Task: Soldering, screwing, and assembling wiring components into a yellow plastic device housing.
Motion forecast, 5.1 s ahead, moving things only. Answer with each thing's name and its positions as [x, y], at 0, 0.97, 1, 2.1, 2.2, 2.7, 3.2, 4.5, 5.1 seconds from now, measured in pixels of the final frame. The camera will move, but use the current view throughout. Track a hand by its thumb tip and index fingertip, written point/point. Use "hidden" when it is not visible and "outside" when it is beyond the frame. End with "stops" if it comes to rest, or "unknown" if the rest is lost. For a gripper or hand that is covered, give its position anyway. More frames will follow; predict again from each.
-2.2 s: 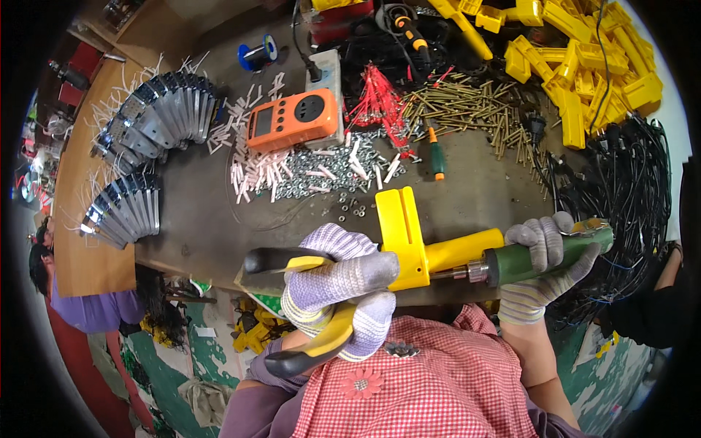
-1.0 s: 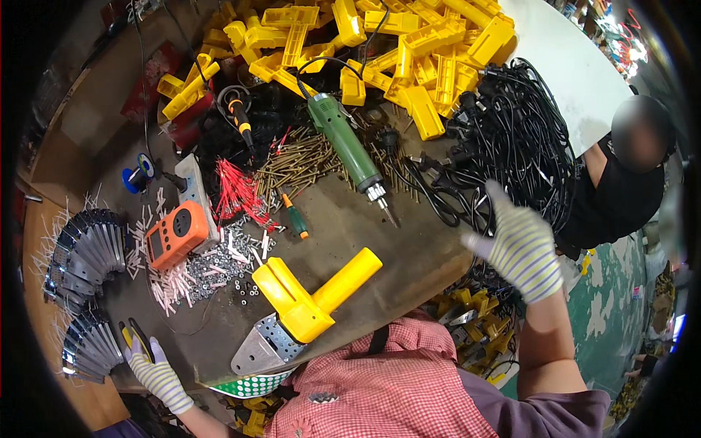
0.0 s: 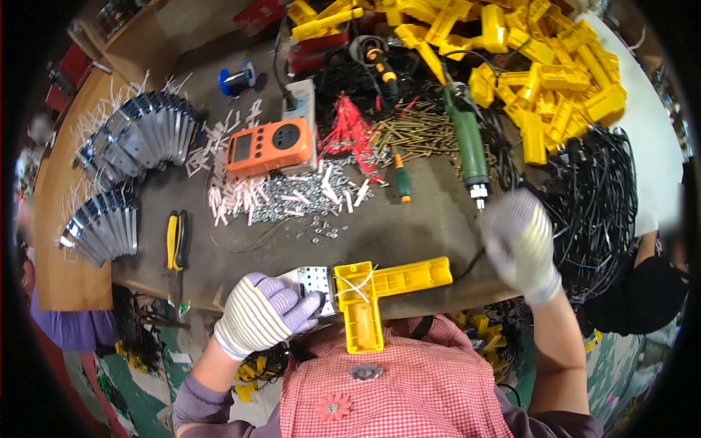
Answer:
black power cord: [487, 235] [467, 228] [467, 229] [472, 232] [472, 231] [494, 221] [478, 236] [483, 229] [504, 214]
small white insulating sleeve: hidden hidden hidden [376, 264] [387, 273] [415, 257] hidden [400, 276] [406, 222]
small white insulating sleeve: hidden hidden hidden hidden hidden hidden hidden [393, 274] [405, 218]
left hand: [311, 324]/[312, 302] [302, 223]/[303, 213] [303, 225]/[304, 214] [367, 271]/[362, 257] [374, 280]/[370, 267] [358, 231]/[361, 218] [353, 241]/[353, 227] [380, 290]/[384, 237] [301, 297]/[312, 266]
right hand: [489, 240]/[488, 220] [376, 241]/[374, 225] [380, 250]/[378, 234] [394, 279]/[399, 269] [392, 277]/[397, 270] [429, 269]/[430, 245] [405, 268]/[401, 257] [418, 271]/[412, 260] [423, 234]/[419, 228]

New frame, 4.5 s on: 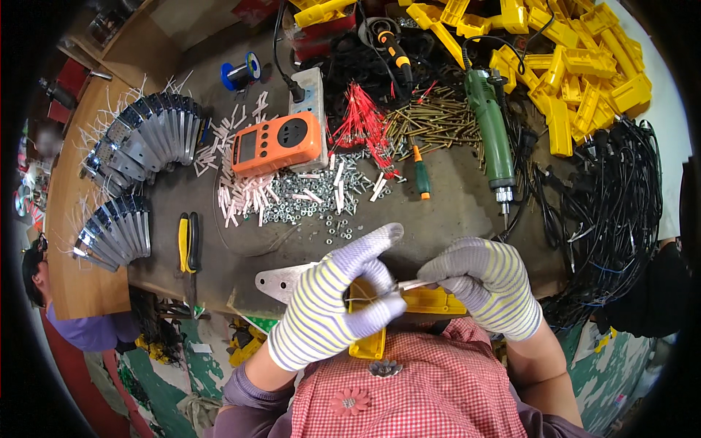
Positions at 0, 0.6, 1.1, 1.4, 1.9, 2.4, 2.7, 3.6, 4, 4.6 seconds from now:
black power cord: [506, 234] [529, 214] [525, 206] [525, 195] hidden hidden hidden [517, 206] [525, 215] [492, 219]
red wire with LED: hidden hidden hidden [380, 145] [376, 174] hidden hidden [391, 203] [395, 227] [374, 288]
small white insulating sleeve: [415, 286] [423, 223] hidden hidden hidden hidden hidden hidden hidden hidden
small white insulating sleeve: [407, 283] [421, 219] hidden hidden hidden hidden hidden hidden hidden hidden
left hand: [394, 299]/[398, 243] [310, 308]/[320, 277] [377, 159]/[377, 154] [372, 154]/[371, 144] [361, 180]/[355, 173] [341, 171]/[341, 160] [334, 188]/[331, 182] [390, 222]/[387, 205] [375, 239]/[372, 217] [376, 306]/[360, 267]
right hand: [434, 281]/[428, 268] [441, 237]/[436, 230] [468, 203]/[458, 201] [458, 200]/[455, 191] [382, 205]/[382, 191] [373, 189]/[373, 169] [371, 200]/[371, 185] [404, 220]/[406, 211] [416, 231]/[424, 220] [394, 277]/[397, 265]

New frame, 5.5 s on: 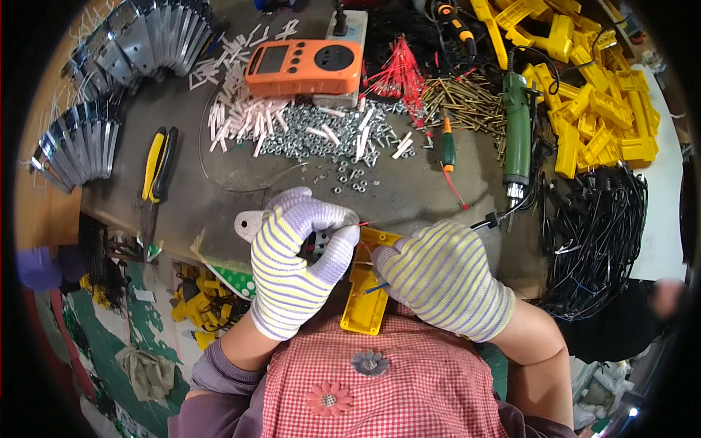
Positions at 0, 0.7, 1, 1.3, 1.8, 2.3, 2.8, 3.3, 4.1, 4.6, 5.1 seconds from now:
black power cord: [492, 220] [508, 225] [507, 223] [504, 225] [491, 237] [512, 229] [503, 235] [497, 240] [499, 238] [511, 233] [490, 244]
red wire with LED: [364, 228] [400, 267] [400, 266] [398, 263] [395, 259] hidden hidden hidden [362, 280] [360, 276] [371, 264]
left hand: [345, 231]/[338, 226] [378, 272]/[381, 267] [386, 279]/[384, 266] [386, 270]/[391, 259] [383, 265]/[380, 256] [384, 284]/[389, 274] [384, 277]/[384, 270] [378, 277]/[383, 267] [344, 292]/[340, 279] [370, 285]/[360, 261] [367, 275]/[354, 261]
right hand: [387, 277]/[395, 265] [410, 276]/[417, 258] [415, 267]/[415, 255] [417, 257]/[420, 247] [414, 277]/[422, 264] [425, 270]/[435, 262] [412, 282]/[423, 267] [409, 301]/[413, 279] [404, 314]/[420, 286] [399, 268]/[402, 259] [377, 274]/[396, 261]

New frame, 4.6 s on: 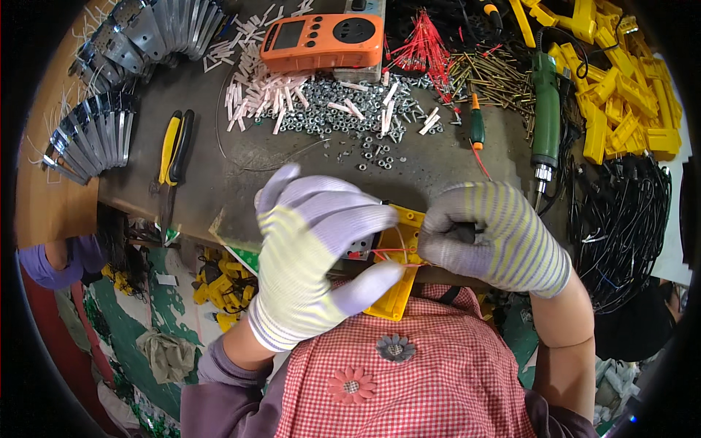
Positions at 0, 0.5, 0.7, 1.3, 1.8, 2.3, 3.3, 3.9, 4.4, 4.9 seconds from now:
black power cord: [543, 210] [521, 222] [545, 202] [545, 202] [545, 202] [545, 202] [542, 212] [513, 233] stops
black and orange soldering iron: [490, 9] [490, 9] [490, 9] [490, 9] [490, 9] [490, 9] [490, 9] [490, 9] outside [518, 145]
red wire with LED: [386, 252] [397, 241] [413, 226] [433, 223] [435, 221] [436, 216] hidden hidden [392, 249] [392, 249]
thin solder wire: [246, 170] [246, 170] [246, 170] [246, 170] [246, 170] [246, 170] [246, 170] [246, 170] [290, 174] [400, 223]
left hand: [395, 262]/[386, 236] [393, 251]/[379, 236] [397, 243]/[395, 225] [405, 234]/[418, 220] [419, 232]/[420, 221] [419, 227]/[420, 211] [420, 241]/[418, 229] [423, 265]/[413, 237] [279, 183]/[287, 170] [371, 219]/[384, 215]
right hand: [427, 245]/[430, 235] [403, 251]/[422, 238] [437, 235]/[443, 227] [446, 221]/[448, 211] [460, 222]/[461, 213] [445, 232]/[453, 227] [449, 237]/[449, 240] [490, 174]/[490, 157] [518, 5]/outside [549, 94]/[530, 93]

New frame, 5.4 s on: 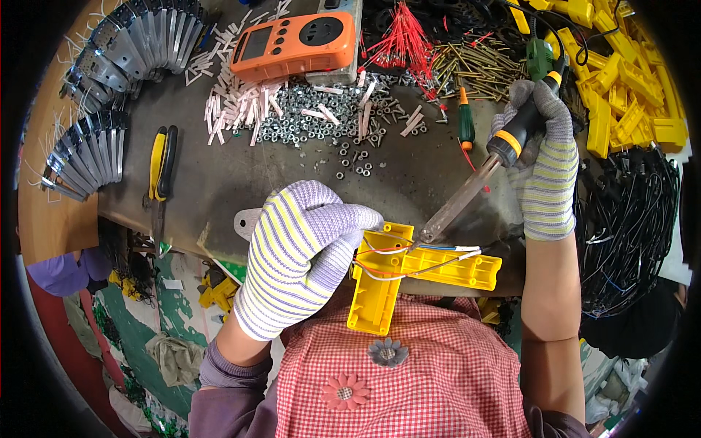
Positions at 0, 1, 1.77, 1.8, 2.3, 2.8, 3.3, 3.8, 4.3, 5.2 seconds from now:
black power cord: [509, 240] [509, 240] [509, 240] [509, 240] [509, 240] [543, 216] [539, 213] [540, 217] [531, 228] [531, 228]
black and orange soldering iron: [507, 145] [513, 175] [555, 51] [539, 26] outside stops
small green and orange screwdriver: [466, 120] [466, 120] [466, 120] [466, 120] [466, 120] [466, 120] [466, 120] [466, 120] [487, 137] [465, 288]
thin solder wire: [384, 232] [389, 264] [298, 175] [302, 166] [225, 196] stops
small white insulating sleeve: [470, 254] [470, 254] [470, 254] [470, 254] [470, 254] [449, 274] [418, 272] [417, 296] stops
small white insulating sleeve: [467, 249] [467, 249] [467, 249] [467, 249] [467, 249] [445, 269] [415, 264] [422, 262] [429, 275] [429, 275]
left hand: [344, 229]/[362, 223] [365, 265]/[377, 253] [287, 180]/[286, 169] [289, 179]/[288, 168] [290, 192]/[287, 169] [391, 272]/[414, 250] [387, 275]/[414, 241] [381, 258]/[420, 224] [381, 259]/[418, 215] [384, 248]/[430, 213]
right hand: [536, 88]/[517, 88] [559, 108]/[532, 108] [618, 98]/[593, 77] [593, 75]/[573, 54] [512, 109]/[522, 88] [461, 277]/[470, 264] [438, 276]/[440, 253] [443, 310]/[445, 254] [493, 164]/[495, 139] [469, 303]/[471, 303]

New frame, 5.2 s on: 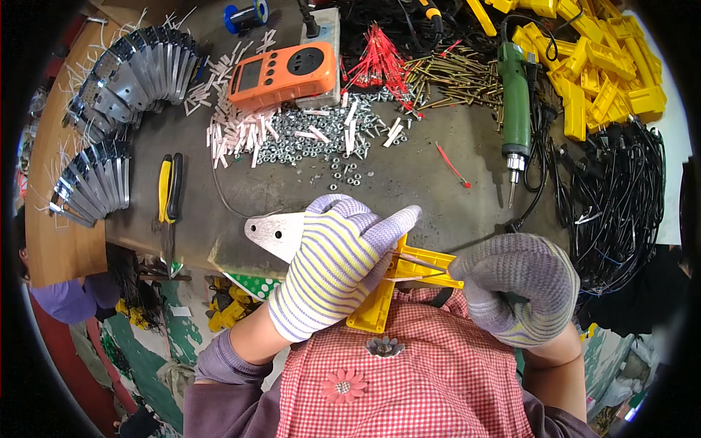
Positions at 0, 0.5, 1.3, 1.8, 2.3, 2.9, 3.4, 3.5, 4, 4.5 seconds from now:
green electric screwdriver: [516, 112] [516, 112] [516, 112] [497, 82] hidden hidden hidden hidden hidden [515, 81]
small green and orange screwdriver: [451, 270] [471, 190] [481, 106] [446, 103] stops
left hand: [379, 249]/[415, 212] [489, 251]/[549, 200] [343, 287]/[355, 214] [327, 281]/[318, 213] [296, 265]/[301, 201] [445, 276]/[480, 220] [453, 241]/[484, 215] [454, 241]/[482, 216] [479, 248]/[507, 227] [467, 325]/[491, 298]
right hand: [458, 285]/[459, 284] [456, 289]/[463, 285] [482, 120]/[483, 84] [487, 110]/[530, 76] unknown

